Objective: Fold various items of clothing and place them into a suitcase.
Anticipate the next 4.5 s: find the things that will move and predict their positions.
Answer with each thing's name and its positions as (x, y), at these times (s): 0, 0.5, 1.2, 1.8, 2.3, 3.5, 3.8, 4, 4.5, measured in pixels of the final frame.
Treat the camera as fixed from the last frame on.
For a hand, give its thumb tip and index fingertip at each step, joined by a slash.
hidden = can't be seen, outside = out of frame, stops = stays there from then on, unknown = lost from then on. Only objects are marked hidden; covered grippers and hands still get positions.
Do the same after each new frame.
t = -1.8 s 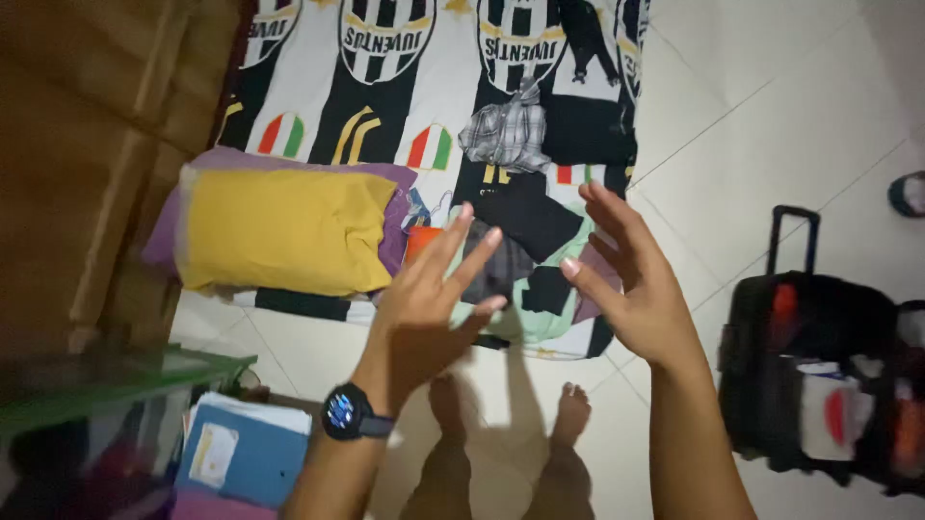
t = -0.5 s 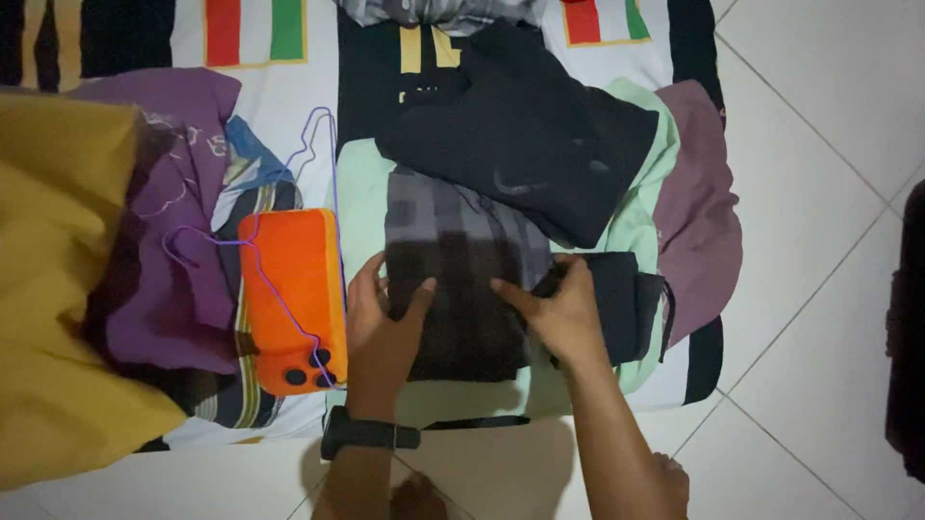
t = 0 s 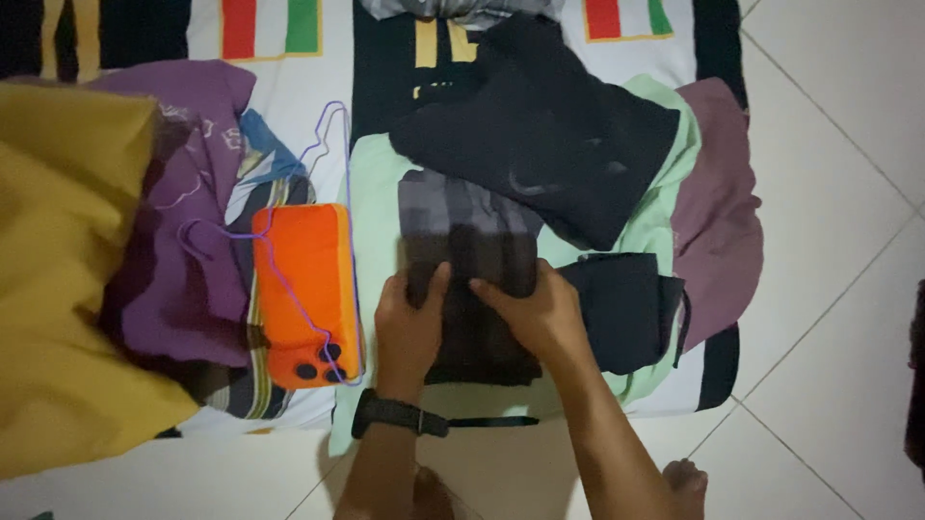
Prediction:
grey checked cloth: (470, 277) (478, 303) (511, 373) (598, 493) (569, 309) (484, 243) (476, 248) (465, 235) (481, 243)
left hand: (445, 269)/(422, 269) (418, 295)/(405, 269) (393, 351)/(430, 315) outside/(414, 400) (486, 335)/(467, 270) (435, 261)/(442, 241) (433, 260)/(435, 253) (457, 291)/(420, 214) (477, 257)/(429, 223)
right hand: (477, 286)/(511, 278) (534, 251)/(501, 278) (616, 323)/(557, 323) (770, 441)/(658, 378) (651, 321)/(641, 271) (541, 265)/(584, 200) (493, 368)/(480, 254) (509, 324)/(495, 252) (509, 213)/(561, 168)

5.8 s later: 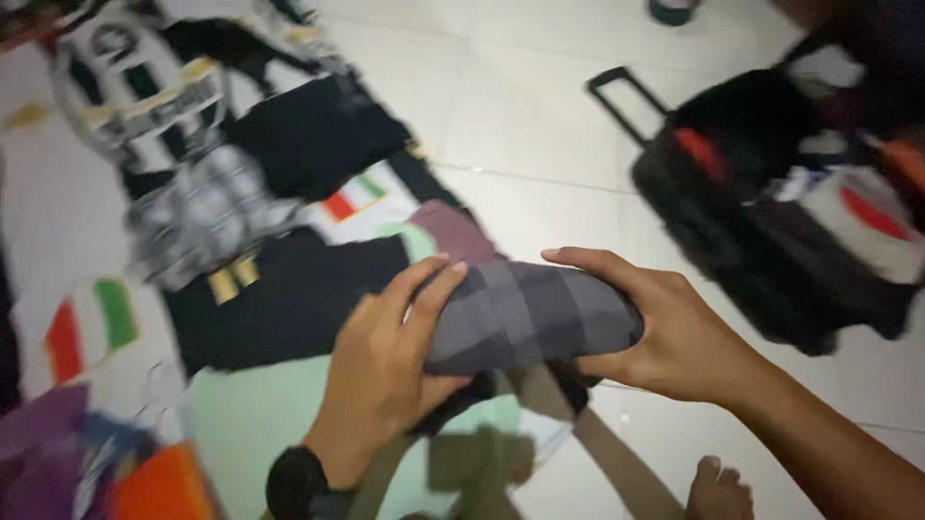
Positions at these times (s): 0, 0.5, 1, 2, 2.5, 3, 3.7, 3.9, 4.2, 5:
grey checked cloth: (528, 315) outside outside (754, 203) (714, 212) (712, 208) (713, 200) (713, 200) (721, 187) (708, 197)
left hand: (461, 385)/(457, 267) (905, 328)/outside outside (710, 182)/(762, 172) (688, 197)/(721, 187) (718, 215)/(728, 190) (717, 203)/(722, 160) (716, 204)/(714, 162) (724, 205)/(713, 173) (715, 207)/(722, 178)
right hand: (579, 372)/(547, 267) outside outside (782, 254)/(778, 208) (707, 241)/(727, 205) (699, 237)/(707, 215) (705, 238)/(713, 214) (706, 239)/(720, 201) (706, 223)/(722, 175) (712, 199)/(699, 197)

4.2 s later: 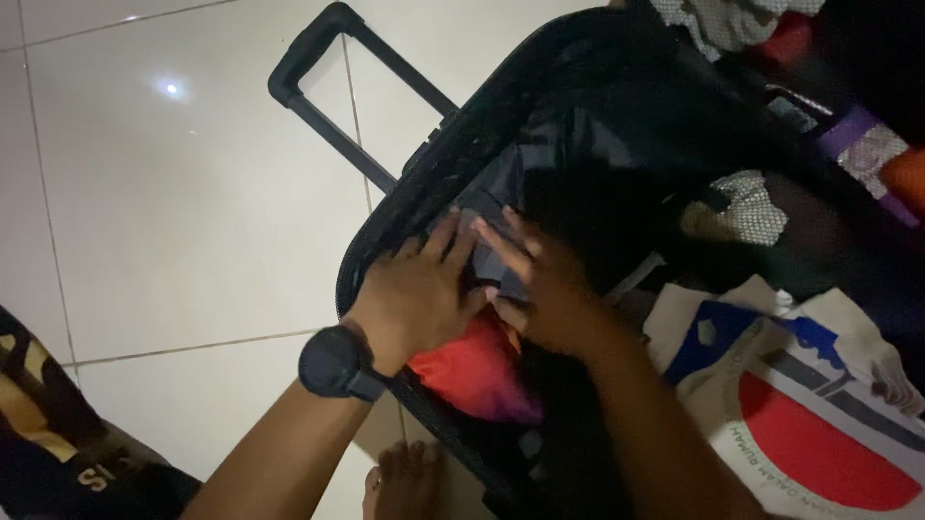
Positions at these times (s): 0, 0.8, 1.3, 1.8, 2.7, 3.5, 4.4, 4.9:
grey checked cloth: (487, 246) (482, 257) (479, 251) (477, 247) (425, 335) (495, 320) (435, 315) (441, 319)
left hand: (488, 295)/(469, 225) (479, 296)/(482, 233) (513, 349)/(496, 264) (472, 371)/(476, 286) (400, 431)/(393, 424) (430, 368)/(430, 354) (407, 342)/(434, 309) (414, 328)/(435, 308)
right hand: (490, 304)/(484, 221) (488, 259)/(493, 227) (492, 258)/(485, 225) (470, 276)/(492, 248) (438, 338)/(467, 256) (502, 361)/(520, 287) (430, 332)/(448, 257) (434, 330)/(439, 263)

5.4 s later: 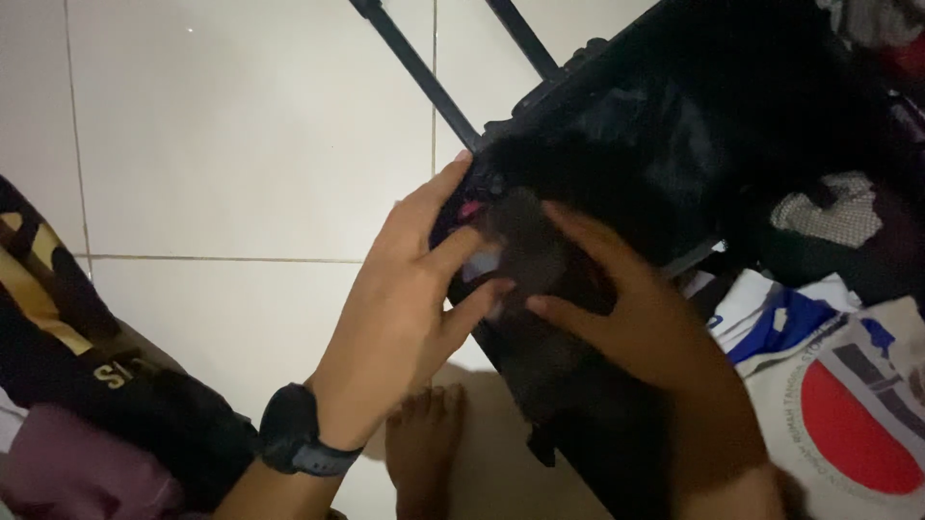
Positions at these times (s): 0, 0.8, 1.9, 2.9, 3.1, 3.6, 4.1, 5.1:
grey checked cloth: (517, 274) (501, 271) (515, 277) (511, 272) (515, 284) (521, 373) hidden hidden
left hand: (502, 296)/(491, 258) (491, 307)/(501, 251) (553, 424)/(554, 363) (577, 406)/(602, 357) (594, 418)/(618, 369) (601, 494)/(626, 416) unknown
right hand: (538, 304)/(552, 205) (485, 298)/(513, 215) (541, 356)/(550, 225) (602, 349)/(609, 275) (627, 355)/(642, 281) (737, 425)/(759, 298) unknown

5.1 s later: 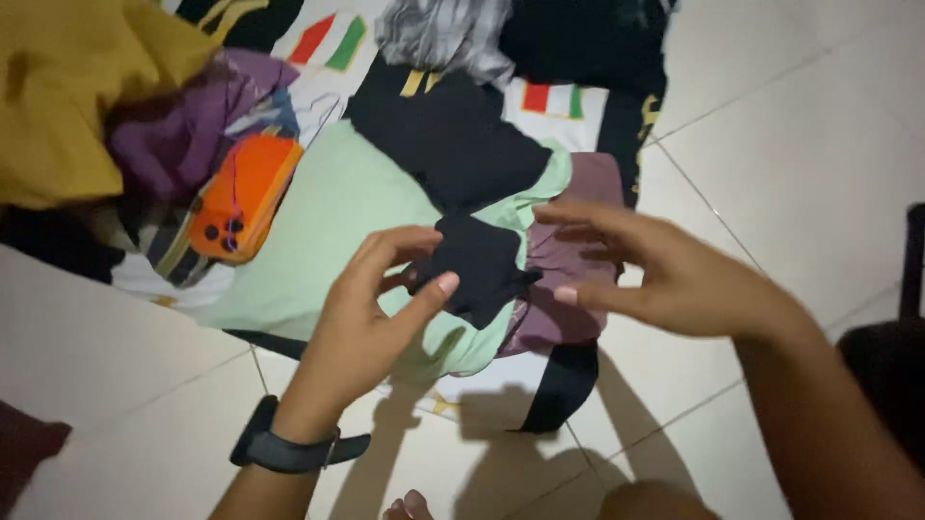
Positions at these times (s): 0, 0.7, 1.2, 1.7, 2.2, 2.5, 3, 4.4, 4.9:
black shorts with white logo: (477, 269) (459, 240) (537, 178) (598, 216) (597, 232) (563, 189) (587, 206) (572, 200) (582, 199)
left hand: (451, 285)/(440, 242) (470, 256)/(440, 228) (508, 226)/(508, 152) (565, 275)/(572, 201) (560, 181)/(548, 153) (534, 159)/(536, 144) (539, 188)/(551, 157) (537, 190)/(542, 164) (546, 206)/(542, 172)
right hand: (563, 300)/(537, 216) (461, 281)/(486, 225) (570, 222)/(581, 158) (589, 222)/(603, 150) (631, 211)/(664, 149) (629, 203)/(671, 133) (624, 221)/(635, 203) (611, 259)/(626, 219) (623, 243)/(628, 203)

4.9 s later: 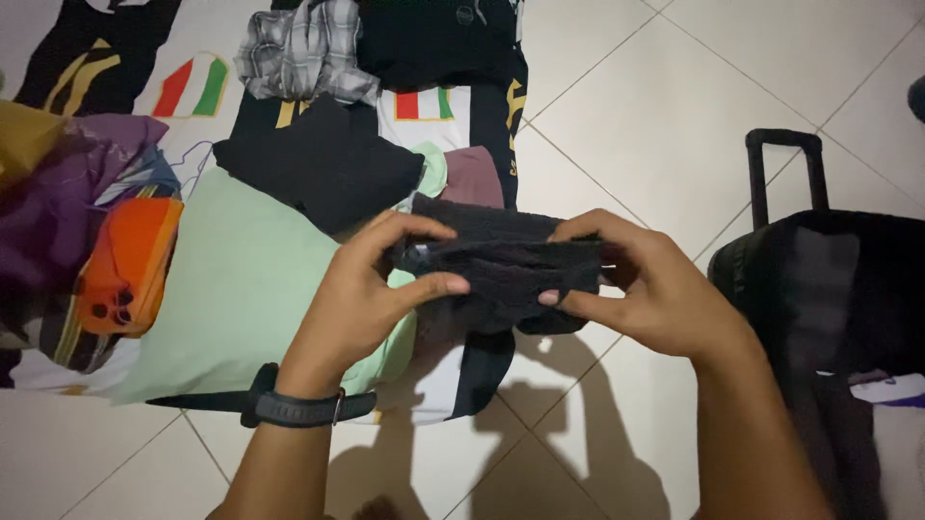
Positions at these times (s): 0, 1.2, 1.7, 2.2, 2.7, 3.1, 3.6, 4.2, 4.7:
black shorts with white logo: (499, 269) (497, 250) (505, 258) (458, 213) (436, 146) (456, 257) (431, 92) (427, 217) (427, 227)
left hand: (461, 287)/(451, 247) (431, 228)/(412, 177) (465, 284)/(447, 223) (399, 217)/(389, 169) (392, 164)/(370, 119) (421, 294)/(423, 269) unknown
right hand: (551, 306)/(549, 258) (561, 265)/(581, 164) (565, 251)/(552, 203) (502, 213)/(503, 183) (508, 168)/(509, 147) (498, 293)/(495, 280) (507, 114)/(514, 94) (479, 261)/(477, 266) (447, 200)/(462, 183)

